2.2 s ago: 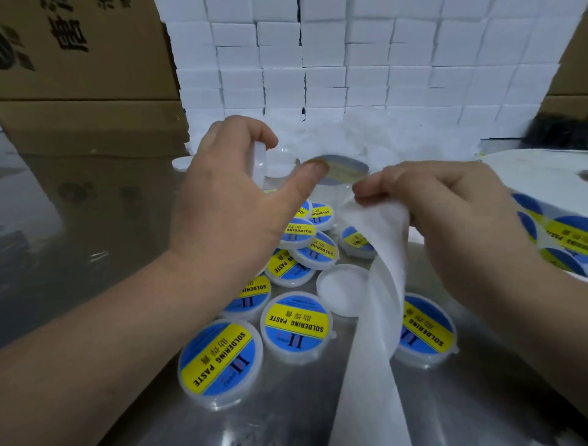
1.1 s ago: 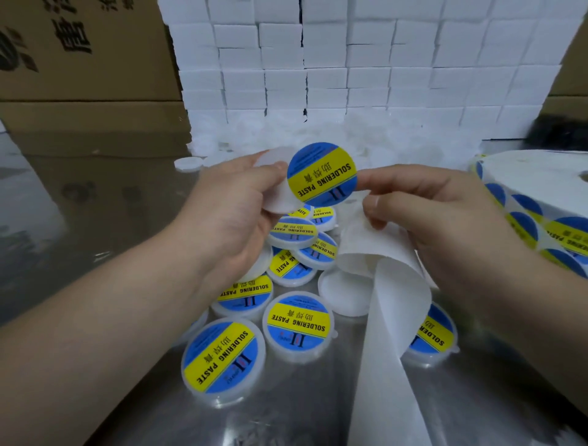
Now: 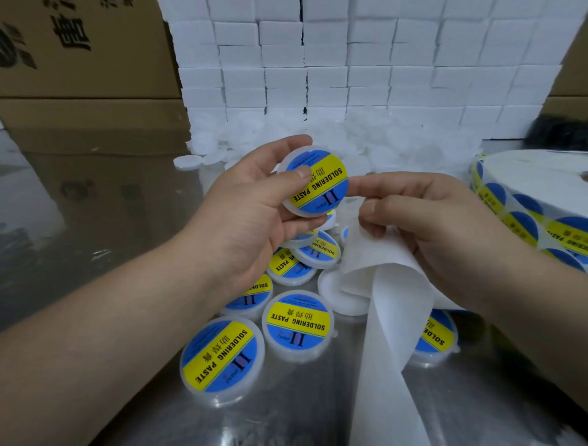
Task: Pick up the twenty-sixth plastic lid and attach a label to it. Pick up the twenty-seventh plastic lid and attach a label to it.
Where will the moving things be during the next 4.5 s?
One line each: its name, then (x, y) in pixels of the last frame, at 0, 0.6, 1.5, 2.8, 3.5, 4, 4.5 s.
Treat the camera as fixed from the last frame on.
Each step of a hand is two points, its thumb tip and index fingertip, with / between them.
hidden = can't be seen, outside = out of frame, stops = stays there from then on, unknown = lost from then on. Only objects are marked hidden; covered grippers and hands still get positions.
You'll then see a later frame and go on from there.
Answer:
translucent plastic lid: (311, 181) (310, 183) (332, 204) hidden hidden hidden hidden
round blue and yellow label: (316, 182) (314, 184) (332, 204) hidden hidden hidden hidden
round blue and yellow label: hidden hidden hidden hidden (443, 178) (393, 185) (345, 242)
white label backing strip: (397, 299) (396, 300) (390, 311) (322, 235) (363, 271) (357, 255) (340, 296)
left hand: (312, 164)/(316, 134) (313, 169)/(316, 137) (332, 172)/(353, 159) (313, 133)/(322, 133) (385, 236)/(383, 266) (349, 183)/(350, 164) (336, 177)/(347, 174)
right hand: (361, 218)/(323, 198) (359, 220)/(319, 195) (342, 200)/(356, 230) (382, 192)/(356, 196) (462, 116)/(436, 136) (409, 140)/(411, 177) (336, 208)/(350, 233)

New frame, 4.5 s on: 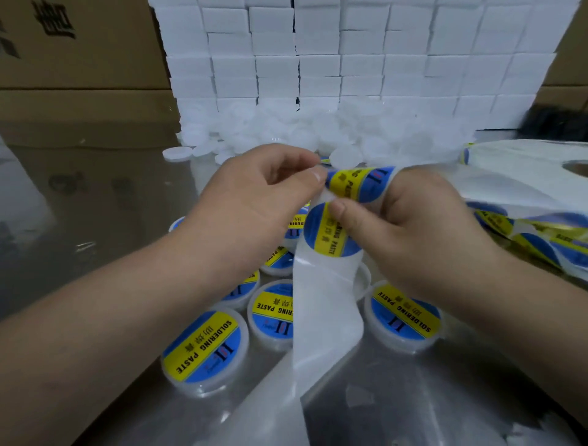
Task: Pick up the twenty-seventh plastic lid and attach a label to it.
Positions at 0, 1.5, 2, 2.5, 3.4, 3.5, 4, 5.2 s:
translucent plastic lid: hidden hidden hidden hidden hidden (292, 184) (237, 153) (258, 174)
round blue and yellow label: (332, 230) (383, 161) (381, 155) (377, 160) (333, 184) (338, 173) (302, 143) (329, 161)
white label backing strip: (326, 285) (371, 231) (368, 229) (365, 239) (353, 264) (351, 260) (365, 236) (368, 264)
right hand: (321, 195)/(338, 222) (385, 139)/(381, 169) (397, 126)/(399, 186) (392, 120)/(393, 193) (335, 201)/(301, 187) (335, 197)/(309, 208) (386, 159)/(423, 73) (354, 165)/(338, 172)

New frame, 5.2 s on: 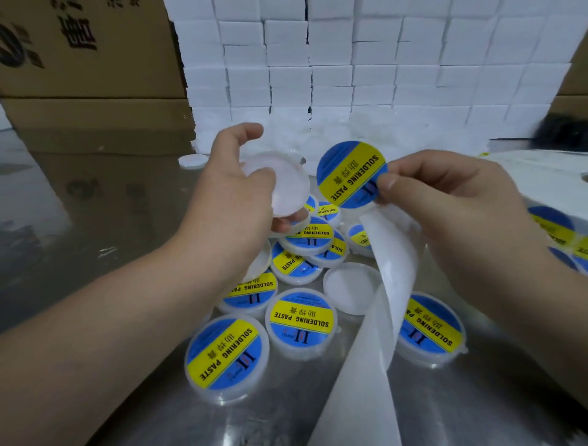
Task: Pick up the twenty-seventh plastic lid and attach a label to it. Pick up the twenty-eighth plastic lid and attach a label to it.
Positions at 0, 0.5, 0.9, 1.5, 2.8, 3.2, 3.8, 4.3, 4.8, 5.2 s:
translucent plastic lid: (278, 184) (293, 159) (300, 151) (307, 170) (318, 181) (283, 131) (349, 216) (304, 201) hidden hidden
round blue and yellow label: (352, 174) (359, 166) (362, 161) (330, 173) (321, 181) (283, 130) (348, 214) (305, 197) hidden hidden
white label backing strip: (390, 276) (395, 275) (400, 276) (388, 286) (389, 293) (387, 290) (387, 305) (375, 278) (343, 252) (332, 219)
left hand: (263, 160)/(272, 116) (321, 173)/(313, 136) (298, 141)/(316, 152) (289, 154)/(321, 120) (327, 174)/(333, 131) (295, 137)/(298, 61) (351, 185)/(381, 180) (297, 158)/(313, 164) (348, 190)/(368, 163) (301, 132)/(331, 132)
right hand: (376, 178)/(361, 185) (383, 175)/(370, 185) (387, 169)/(375, 180) (363, 201)/(337, 191) (358, 207)/(329, 196) (356, 188)/(362, 237) (344, 200)/(347, 235) (374, 179)/(352, 218) (359, 210)/(335, 170) (431, 138)/(388, 185)

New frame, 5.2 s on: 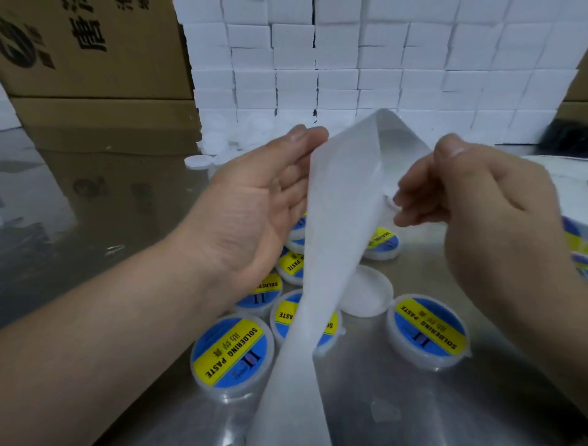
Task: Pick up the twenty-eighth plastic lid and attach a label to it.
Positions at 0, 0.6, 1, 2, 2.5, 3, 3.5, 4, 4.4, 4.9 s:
round blue and yellow label: hidden hidden hidden (390, 262) (407, 230) (368, 163) (407, 166) (414, 154) (411, 147) (406, 154)
white label backing strip: (338, 221) (333, 217) (320, 212) (341, 297) (308, 275) (328, 233) (342, 257) (351, 253) (351, 238) (360, 248)
left hand: (309, 135)/(339, 135) (321, 154)/(331, 150) (282, 138)/(320, 146) (415, 250)/(389, 207) (344, 241)/(390, 232) (328, 178)/(341, 189) (363, 201)/(376, 180) (281, 161)/(288, 154) (282, 171)/(282, 172) (321, 93)/(326, 103)
right hand: (438, 143)/(394, 188) (408, 140)/(391, 190) (376, 202)/(370, 141) (397, 208)/(375, 240) (431, 174)/(387, 191) (393, 181)/(372, 211) (385, 190)/(369, 203) (395, 181)/(391, 193) (390, 174)/(388, 161) (397, 166)/(386, 191)

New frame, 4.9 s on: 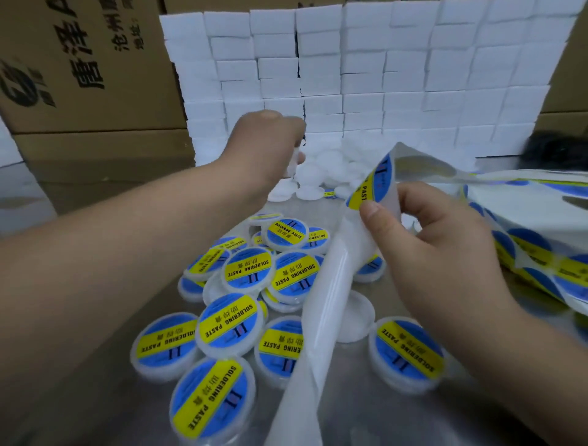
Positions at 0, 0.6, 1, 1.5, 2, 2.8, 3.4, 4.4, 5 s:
translucent plastic lid: (290, 163) (313, 242) (261, 206) (238, 199) (251, 209) (281, 224) (289, 228) (284, 232) (279, 220)
round blue and yellow label: (372, 187) (357, 212) (335, 202) (295, 185) (329, 201) (314, 217) (291, 232) (290, 233) (281, 220)
white label backing strip: (335, 276) (316, 327) (327, 305) (349, 308) (345, 313) (361, 330) (350, 349) (352, 353) (355, 337)
left hand: (297, 129)/(301, 138) (357, 231)/(365, 206) (304, 188)/(306, 204) (263, 170)/(276, 192) (300, 188)/(295, 186) (266, 184)/(293, 177) (266, 173)/(304, 186) (305, 223)/(312, 186) (302, 190)/(299, 176)
right hand: (363, 199)/(359, 219) (362, 230)/(339, 237) (362, 242)/(335, 238) (375, 212)/(389, 157) (366, 209)/(330, 246) (336, 230)/(323, 240) (315, 263)/(282, 242) (315, 269)/(283, 248) (338, 219)/(351, 256)

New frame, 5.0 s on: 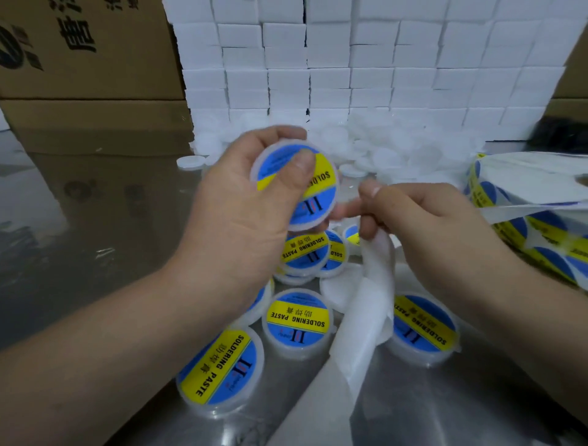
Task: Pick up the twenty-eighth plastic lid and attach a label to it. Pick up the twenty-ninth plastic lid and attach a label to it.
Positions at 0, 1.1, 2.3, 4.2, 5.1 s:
translucent plastic lid: (294, 184) (306, 214) (291, 283) (291, 283) hidden
round blue and yellow label: (296, 184) (307, 213) (291, 281) (291, 281) hidden
white label backing strip: (369, 308) (362, 291) (330, 248) (366, 226) (345, 256)
left hand: (322, 149)/(318, 135) (310, 187)/(316, 182) (331, 189)/(343, 160) (316, 165)/(316, 169) (362, 150)/(393, 84)
right hand: (359, 184)/(364, 228) (370, 190)/(349, 196) (393, 155)/(378, 198) (422, 183)/(398, 164) (401, 166)/(381, 182)

